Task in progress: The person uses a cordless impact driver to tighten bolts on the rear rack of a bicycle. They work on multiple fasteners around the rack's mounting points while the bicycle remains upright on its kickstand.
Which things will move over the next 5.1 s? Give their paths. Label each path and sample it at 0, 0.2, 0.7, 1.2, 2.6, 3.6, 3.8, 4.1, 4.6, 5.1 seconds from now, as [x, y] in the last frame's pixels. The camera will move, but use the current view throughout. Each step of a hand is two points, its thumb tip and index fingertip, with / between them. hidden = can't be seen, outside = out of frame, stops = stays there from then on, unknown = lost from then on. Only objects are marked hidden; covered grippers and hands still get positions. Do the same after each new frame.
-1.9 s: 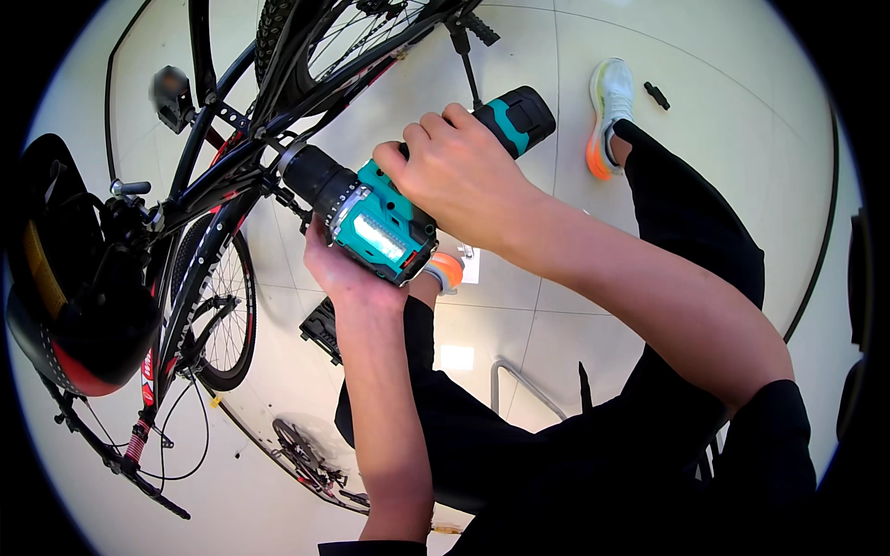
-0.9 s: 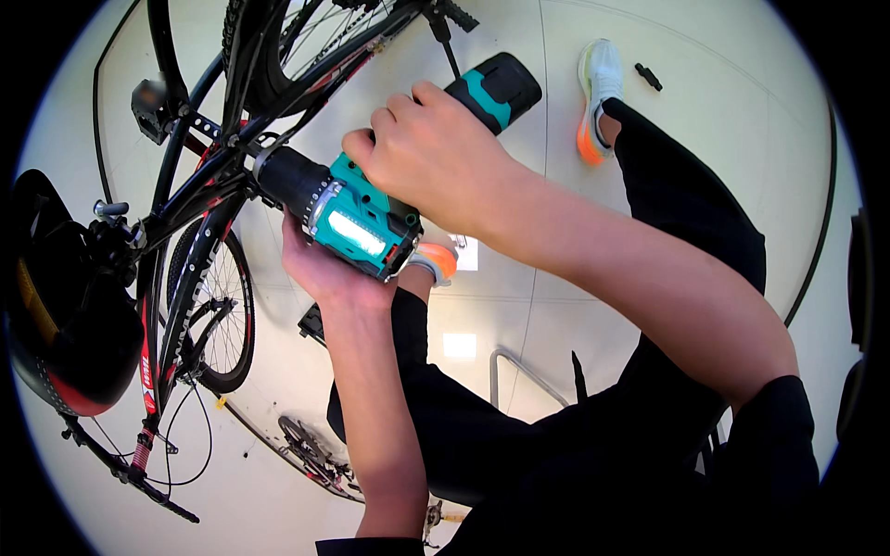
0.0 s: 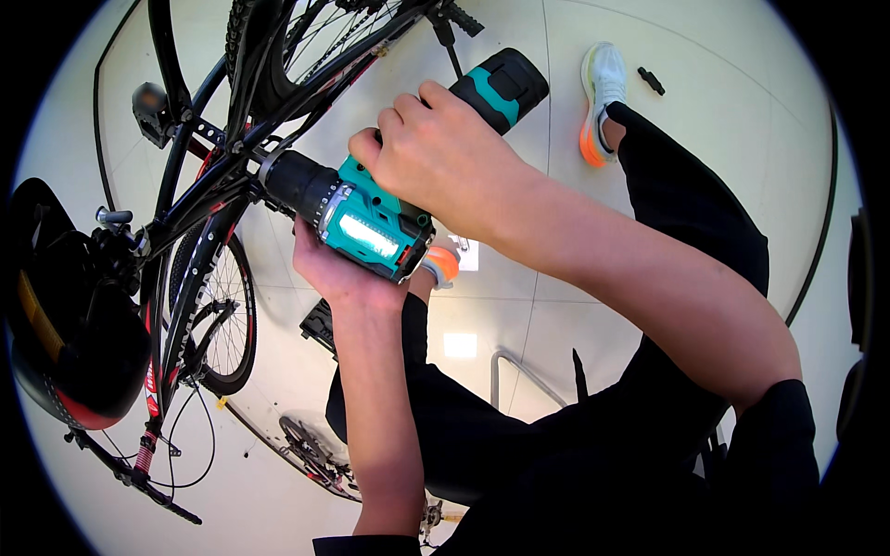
teal and black cordless drill driver: [377, 207] [374, 210] [377, 214] [365, 219] [351, 236] [315, 250] [314, 249] [315, 254] stops
left hand: [305, 213]/[341, 165] [305, 215]/[338, 168] [305, 216]/[341, 170] [301, 221]/[340, 179] [283, 223]/[319, 177] [268, 248]/[290, 206] [278, 238]/[298, 197] [285, 240]/[305, 206] [279, 241]/[299, 209] [281, 240]/[304, 201]
right hand: [422, 157]/[398, 145] [421, 162]/[395, 149] [419, 164]/[385, 144] [406, 169]/[394, 157] [392, 188]/[355, 167] [382, 214]/[343, 186] [377, 213]/[340, 191] [374, 219]/[341, 192] [365, 220]/[341, 192] [374, 214]/[348, 187]

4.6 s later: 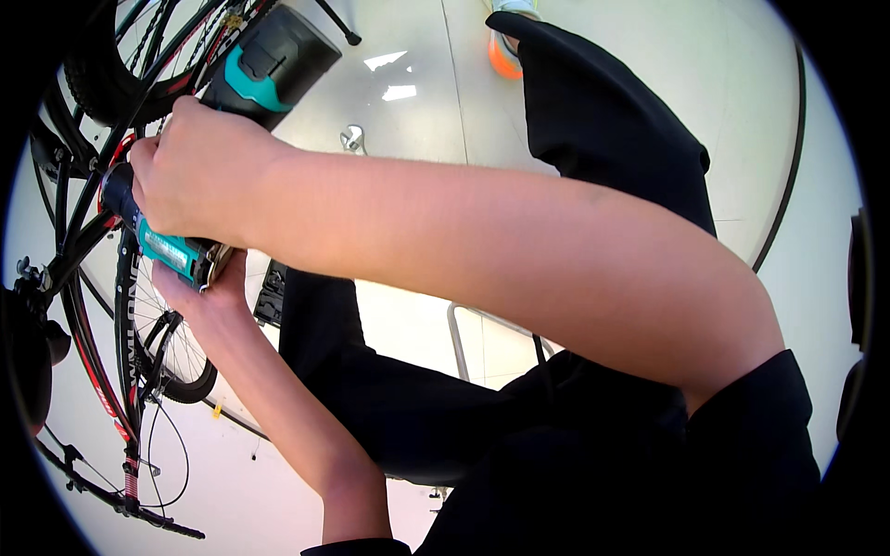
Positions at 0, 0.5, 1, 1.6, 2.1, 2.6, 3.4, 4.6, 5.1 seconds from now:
teal and black cordless drill driver: [178, 246] [179, 245] [193, 238] [193, 235] [242, 175] [230, 155] [223, 161] stops
left hand: [156, 238]/[174, 200] [152, 237]/[172, 191] [152, 238]/[175, 183] [153, 236]/[176, 181] [200, 181]/[231, 132] [193, 154]/[228, 106] [184, 175]/[219, 126] stops
right hand: [207, 191]/[178, 171] [215, 182]/[181, 164] [214, 173]/[182, 155] [219, 168]/[183, 151] [286, 121]/[246, 106] [281, 96]/[252, 75] [270, 105]/[241, 86] [267, 115]/[236, 94] [268, 113]/[238, 94]

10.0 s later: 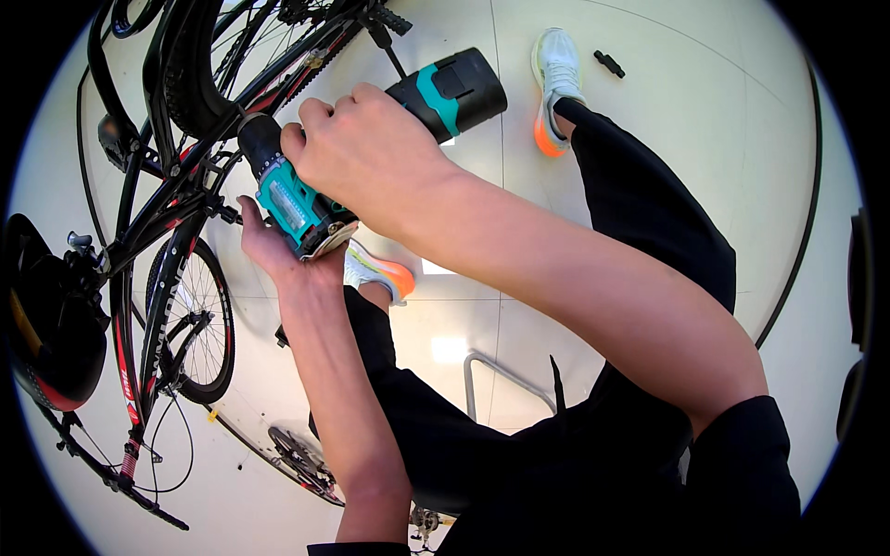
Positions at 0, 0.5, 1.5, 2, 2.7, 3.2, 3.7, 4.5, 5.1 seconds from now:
right hand: [354, 162]/[329, 140] [353, 169]/[329, 145] [352, 171]/[327, 148] [339, 176]/[318, 156] [355, 168]/[332, 146] [351, 167]/[329, 145] [350, 170]/[328, 147] [355, 174]/[325, 147] [343, 180]/[317, 157]

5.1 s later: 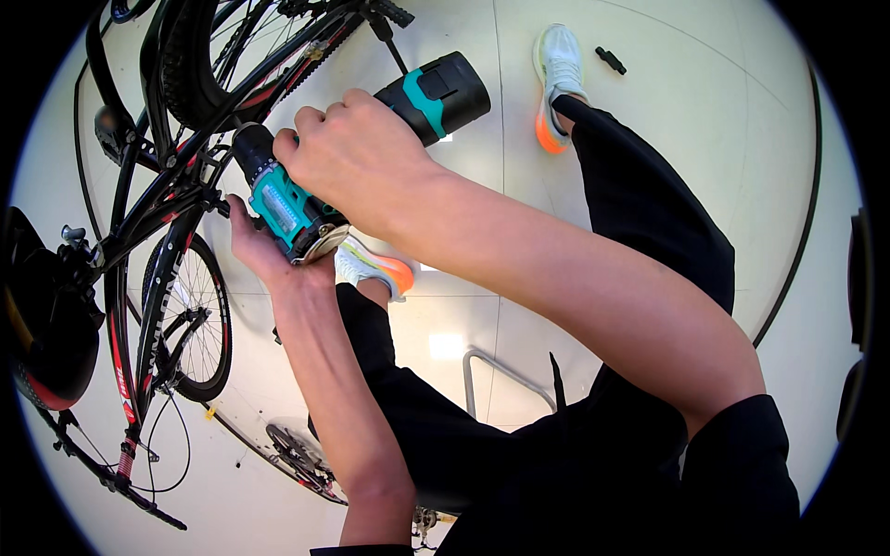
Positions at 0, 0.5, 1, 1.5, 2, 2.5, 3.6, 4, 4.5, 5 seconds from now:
teal and black cordless drill driver: [292, 203] [286, 210] [277, 217] [267, 226] [256, 246] [255, 258] [264, 231] [271, 210] [283, 197] [292, 185]
right hand: [344, 170]/[318, 146] [333, 176]/[310, 152] [326, 184]/[299, 161] [312, 189]/[288, 170] [295, 207]/[267, 186] [289, 216]/[259, 197] [303, 187]/[277, 170] [322, 171]/[290, 151] [335, 160]/[306, 138] [351, 155]/[321, 131]

